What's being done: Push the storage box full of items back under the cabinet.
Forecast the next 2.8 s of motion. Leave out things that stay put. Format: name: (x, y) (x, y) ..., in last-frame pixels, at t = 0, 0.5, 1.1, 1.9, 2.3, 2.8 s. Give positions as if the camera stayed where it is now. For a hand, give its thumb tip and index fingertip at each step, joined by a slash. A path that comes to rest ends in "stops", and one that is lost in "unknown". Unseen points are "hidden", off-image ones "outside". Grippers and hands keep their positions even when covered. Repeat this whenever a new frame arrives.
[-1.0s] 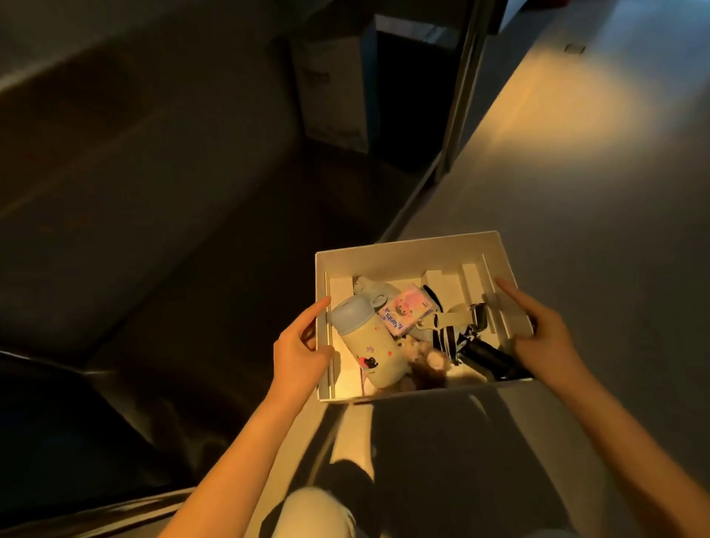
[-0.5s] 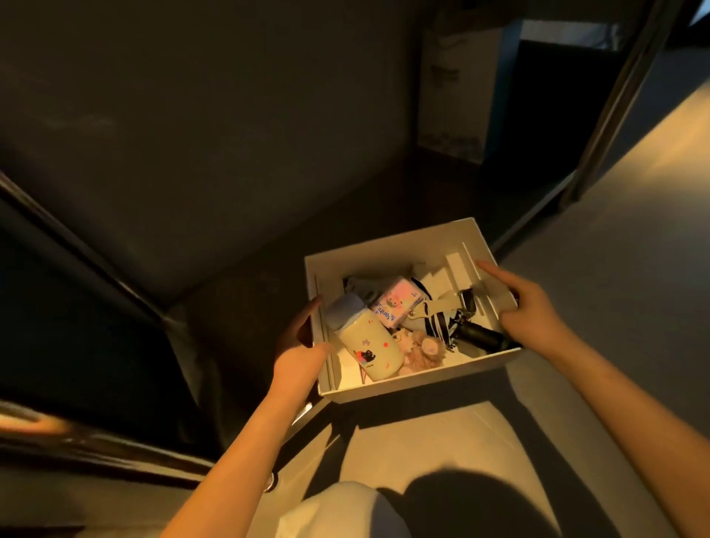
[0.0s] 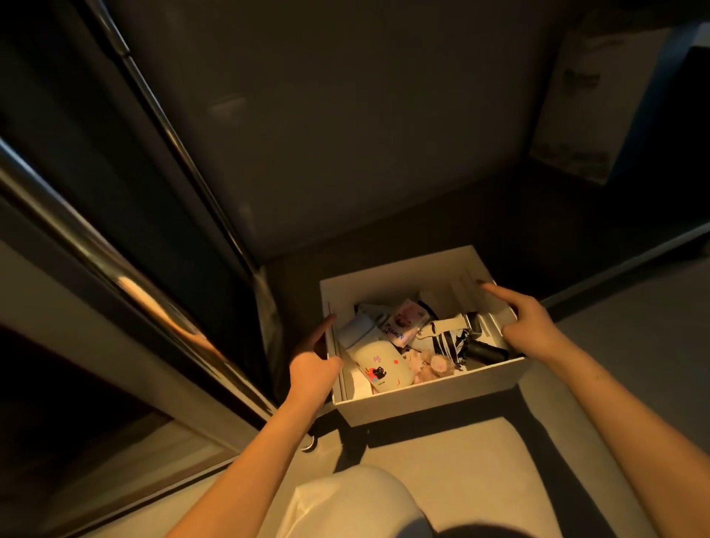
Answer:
white storage box full of items: (418, 336) (400, 353) (401, 350) (394, 329) (387, 312) (382, 302)
left hand: (340, 356)/(326, 343) (326, 380)/(306, 359) (355, 432)/(317, 390) (359, 403)/(347, 392) (348, 376)/(342, 378) (344, 365)/(339, 368)
right hand: (504, 335)/(483, 283) (470, 328)/(454, 298) (475, 379)/(500, 333) (434, 363)/(475, 323) (424, 343)/(463, 308) (418, 332)/(453, 301)

